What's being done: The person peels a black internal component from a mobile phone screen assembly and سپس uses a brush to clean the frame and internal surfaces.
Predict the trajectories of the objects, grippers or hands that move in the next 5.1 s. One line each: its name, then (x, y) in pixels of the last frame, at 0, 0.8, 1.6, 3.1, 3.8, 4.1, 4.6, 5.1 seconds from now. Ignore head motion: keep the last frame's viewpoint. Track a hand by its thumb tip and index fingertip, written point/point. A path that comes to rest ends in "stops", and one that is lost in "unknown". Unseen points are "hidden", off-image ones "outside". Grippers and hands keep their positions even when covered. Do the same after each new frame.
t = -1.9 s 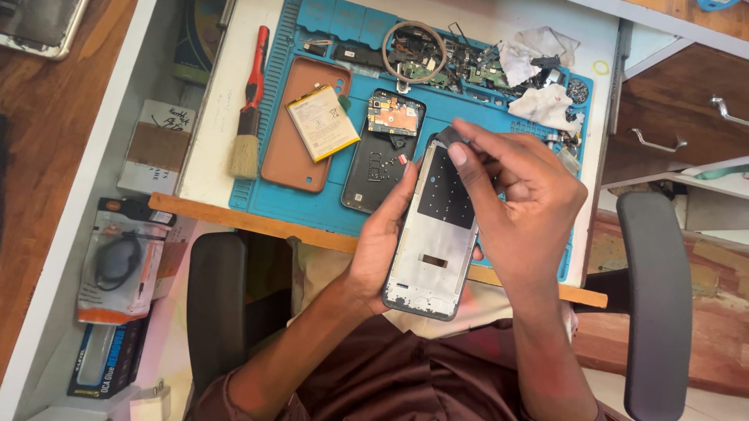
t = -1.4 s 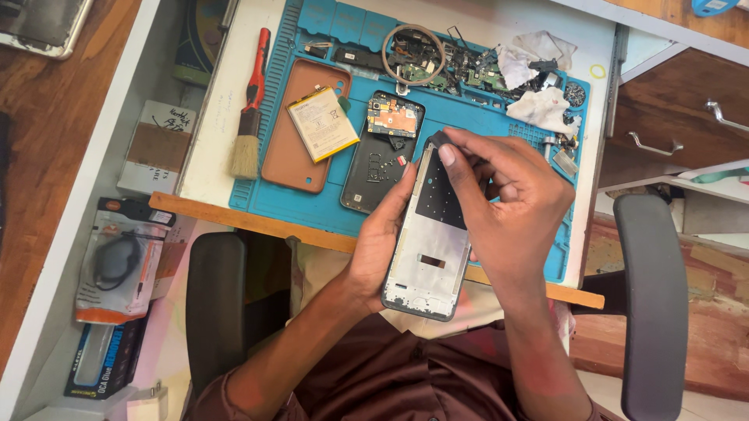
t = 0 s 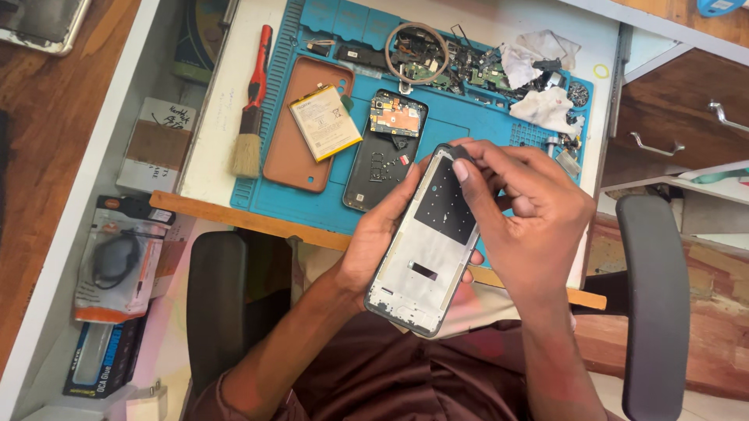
silver and black phone frame: (427, 241) (429, 244) (423, 244) (401, 213) (405, 220) (411, 225) (414, 224) (422, 236)
small black scraper blade: (458, 153) (449, 153) (431, 183) (366, 283) (367, 281) (383, 254) (411, 206) (441, 154)
left hand: (405, 169)/(466, 164) (409, 176)/(458, 161) (411, 173)/(461, 164) (365, 150)/(404, 129) (374, 152)/(414, 137) (384, 156)/(425, 148) (387, 150)/(437, 137) (399, 158)/(454, 145)
right hand: (462, 167)/(465, 143) (455, 164)/(462, 140) (441, 191)/(443, 172) (380, 283)/(372, 264) (386, 282)/(372, 262) (401, 285)/(370, 276) (440, 235)/(432, 217) (446, 171)/(455, 148)

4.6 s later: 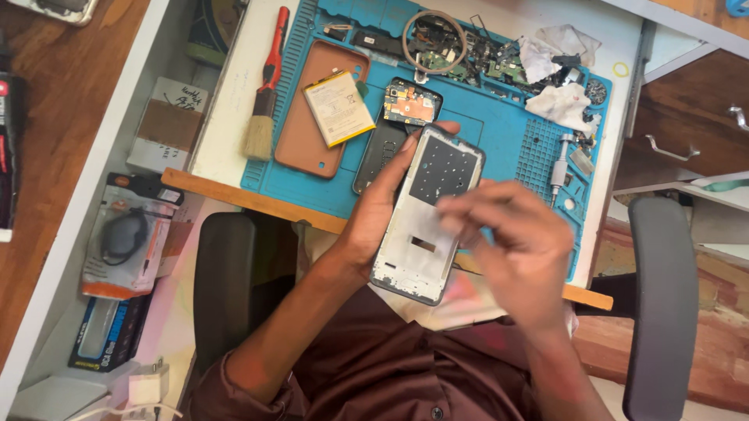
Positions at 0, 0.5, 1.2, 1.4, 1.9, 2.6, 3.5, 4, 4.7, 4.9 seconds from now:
silver and black phone frame: (427, 216) (436, 228) (439, 238) (435, 236) (436, 236) (447, 237) (425, 209) (423, 217) (437, 231) (439, 236)
small black scraper blade: (428, 196) (461, 145) (461, 140) (462, 143) (460, 146) (455, 168) hidden hidden hidden hidden
left hand: (405, 140)/(455, 129) (418, 148)/(473, 138) (428, 162)/(474, 147) (426, 161)/(472, 144) (426, 161)/(470, 144) (432, 161)/(478, 156) (388, 142)/(434, 120) (398, 145)/(445, 139) (422, 153)/(464, 132) (428, 157)/(461, 126)
right hand: (454, 228)/(448, 209) (465, 163)/(476, 139) (464, 156)/(475, 135) (465, 158)/(477, 135) (465, 158)/(476, 136) (461, 176)/(463, 156) (400, 264)/(397, 242) (419, 280)/(384, 274) (578, 174)/(561, 168) (581, 158)/(582, 159)

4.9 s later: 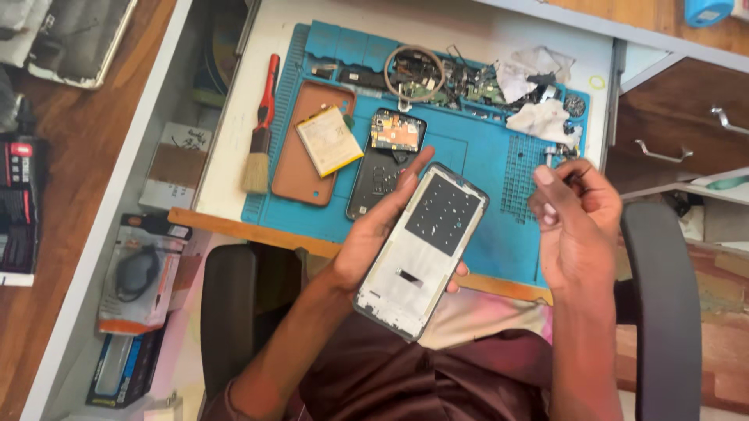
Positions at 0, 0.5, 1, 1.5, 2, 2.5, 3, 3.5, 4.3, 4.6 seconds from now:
silver and black phone frame: (421, 251) (446, 216) (432, 201) (442, 210) (445, 213) (448, 215) (449, 215) (450, 220) (455, 224) (457, 225)
left hand: (402, 179)/(434, 147) (383, 173)/(427, 140) (455, 246)/(378, 127) (453, 253)/(413, 158) (450, 248)/(421, 169) (446, 251)/(421, 170) (445, 253)/(418, 181) (446, 260)/(426, 186) (454, 267)/(435, 183) (451, 267)/(434, 186)
right hand: (548, 169)/(551, 169) (518, 191)/(500, 198) (501, 190)/(490, 199) (429, 198)/(425, 184) (404, 190)/(405, 169) (399, 194)/(399, 169) (398, 204)/(397, 182) (410, 214)/(400, 196) (410, 223)/(404, 204) (410, 221)/(411, 203)

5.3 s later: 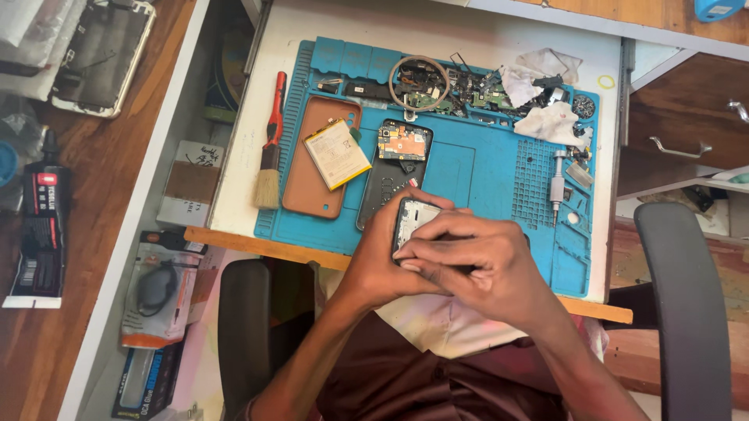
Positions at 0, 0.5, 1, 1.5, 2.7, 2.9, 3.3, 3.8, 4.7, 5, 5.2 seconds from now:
silver and black phone frame: (459, 242) (466, 239) (466, 238) (461, 240) (455, 242) (456, 241) (456, 242) (456, 244) (443, 256) (441, 268) (436, 271)
small black scraper blade: hidden (430, 200) (424, 196) hidden (432, 205) (425, 206) (418, 202) (414, 206) (402, 208) (398, 209) (396, 209)
left hand: (457, 288)/(440, 201) (467, 280)/(451, 201) (465, 282)/(448, 204) (460, 283)/(442, 198) (458, 290)/(443, 200) (460, 286)/(444, 200) (458, 286)/(442, 204) (456, 286)/(437, 200) (447, 310)/(403, 158) (428, 248)/(407, 168) (393, 224)/(429, 178)
right hand: (420, 264)/(407, 250) (438, 214)/(438, 181) (430, 207)/(435, 186) (418, 225)/(418, 206) (434, 217)/(435, 196) (435, 215)/(436, 192) (426, 214)/(431, 190) (422, 216)/(426, 193) (408, 262)/(404, 240) (402, 236)/(401, 213) (400, 219)/(405, 199)

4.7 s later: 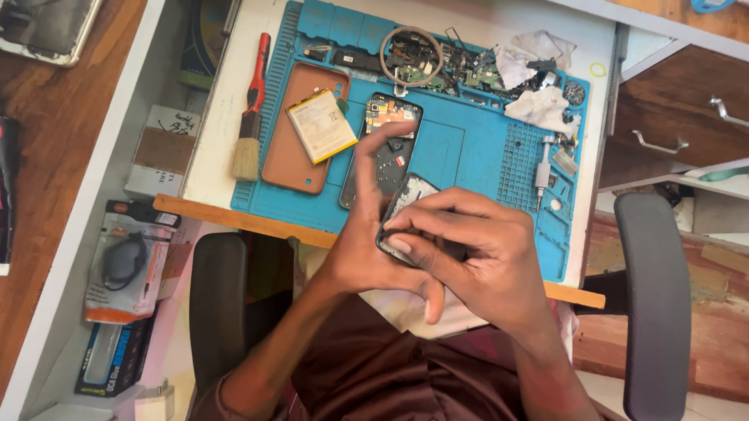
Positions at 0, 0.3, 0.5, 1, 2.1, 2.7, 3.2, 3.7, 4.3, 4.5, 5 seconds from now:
silver and black phone frame: (439, 240) (436, 252) (430, 255) (427, 267) (413, 263) (417, 271) (415, 268) (411, 270) (410, 269) stops
small black scraper blade: (398, 188) (394, 188) (392, 189) hidden (424, 181) (421, 180) (419, 184) (417, 184) (414, 183) (412, 183) (411, 189)
left hand: (441, 295)/(402, 135) (424, 231)/(403, 146) (388, 205)/(425, 159) (398, 228)/(413, 198) (386, 168)/(464, 175) (395, 183)/(447, 199) (394, 186)/(440, 195) (394, 199)/(426, 189) (389, 197)/(421, 188) (410, 214)/(413, 175) (380, 171)/(446, 200)
right hand: (401, 245)/(398, 221) (398, 217)/(398, 193) (396, 200)/(402, 179) (397, 200)/(402, 180) (431, 192)/(438, 172) (427, 190)/(431, 170) (428, 194)/(432, 174) (411, 202)/(414, 186) (409, 202)/(412, 184) (414, 195)/(418, 180) (422, 197)/(419, 175)

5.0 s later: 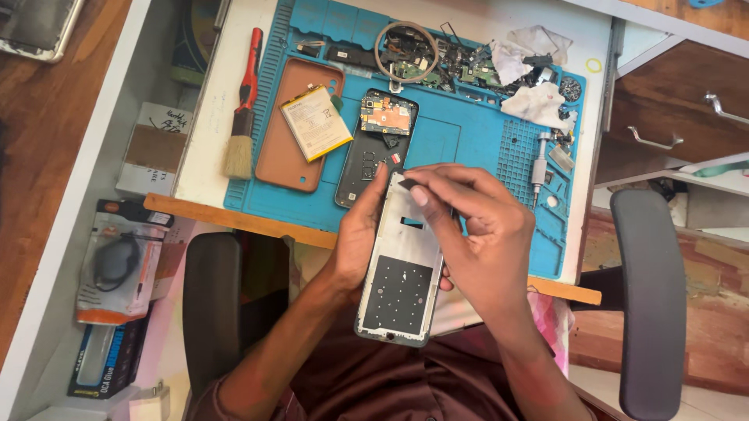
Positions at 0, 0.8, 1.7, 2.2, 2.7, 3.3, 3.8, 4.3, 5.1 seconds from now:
small black scraper blade: (408, 184) (409, 177) (396, 197) (399, 190) (416, 182) (413, 180) (398, 200) (391, 226) hidden
left hand: (377, 165)/(444, 195) (384, 170)/(436, 186) (381, 166)/(440, 178) (381, 178)/(421, 181) (388, 185)/(429, 185) (388, 177)/(434, 187) (382, 176)/(426, 191) (383, 164)/(433, 185) (367, 160)/(410, 175)
right hand: (420, 192)/(416, 170) (416, 185)/(420, 163) (404, 209)/(406, 187) (407, 200)/(408, 178) (423, 194)/(428, 173) (418, 193)/(424, 172) (404, 211)/(405, 191) (400, 239)/(399, 217) (386, 266)/(377, 247)

